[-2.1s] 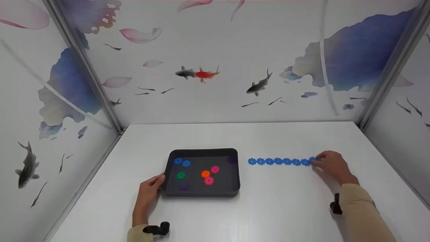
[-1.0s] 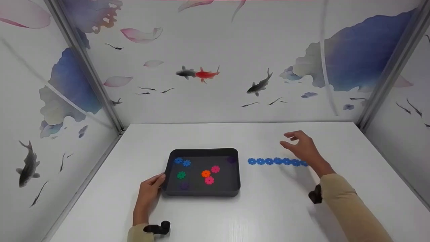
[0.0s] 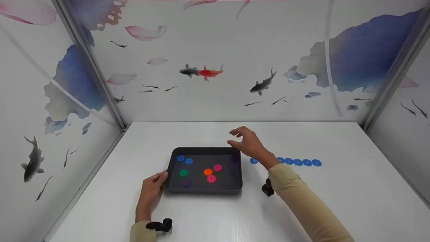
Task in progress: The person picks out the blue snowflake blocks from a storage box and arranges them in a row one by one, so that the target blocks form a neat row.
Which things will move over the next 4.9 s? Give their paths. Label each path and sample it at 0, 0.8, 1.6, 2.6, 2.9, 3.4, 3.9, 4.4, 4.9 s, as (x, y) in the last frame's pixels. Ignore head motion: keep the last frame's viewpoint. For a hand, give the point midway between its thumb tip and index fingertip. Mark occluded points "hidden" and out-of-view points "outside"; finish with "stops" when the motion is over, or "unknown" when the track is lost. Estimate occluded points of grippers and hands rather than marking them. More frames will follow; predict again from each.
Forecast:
blue snowflake block: (189, 161) (189, 161) (189, 161) (188, 162) (189, 163) (189, 163) (189, 165) (192, 164) (200, 158)
right hand: (232, 139) (203, 149) (195, 158) (190, 162) (191, 163) (192, 163) (193, 166) (196, 167) (204, 159)

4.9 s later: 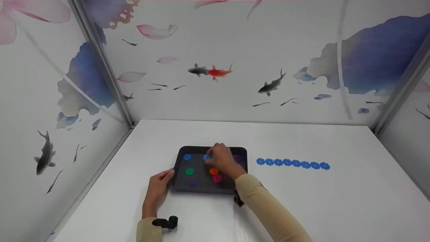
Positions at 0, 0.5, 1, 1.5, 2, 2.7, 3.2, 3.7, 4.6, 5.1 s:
blue snowflake block: (207, 157) (224, 156) (249, 152) (281, 150) (312, 152) (337, 172) (336, 167) stops
right hand: (210, 158) (226, 157) (251, 154) (282, 151) (314, 154) (337, 166) (339, 169) (323, 147) (245, 133) (220, 135)

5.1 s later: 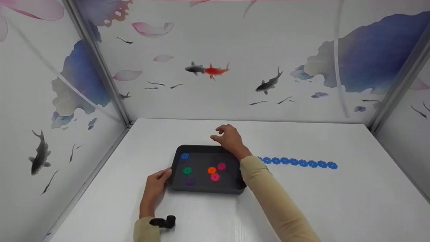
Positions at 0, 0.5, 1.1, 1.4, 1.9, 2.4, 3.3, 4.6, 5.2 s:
blue snowflake block: (185, 156) (185, 156) (185, 156) (184, 156) (184, 156) (185, 156) (187, 162) (191, 161) (207, 150)
right hand: (217, 134) (200, 134) (190, 151) (191, 152) (190, 154) (189, 157) (192, 164) (199, 162) (212, 153)

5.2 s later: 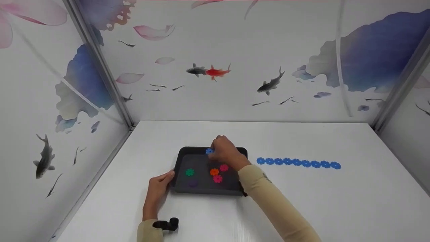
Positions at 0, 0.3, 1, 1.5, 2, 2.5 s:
blue snowflake block: (210, 151) (223, 149) (262, 159) (296, 163) (330, 163) (349, 165)
right hand: (215, 154) (228, 150) (265, 161) (295, 164) (331, 167) (353, 169)

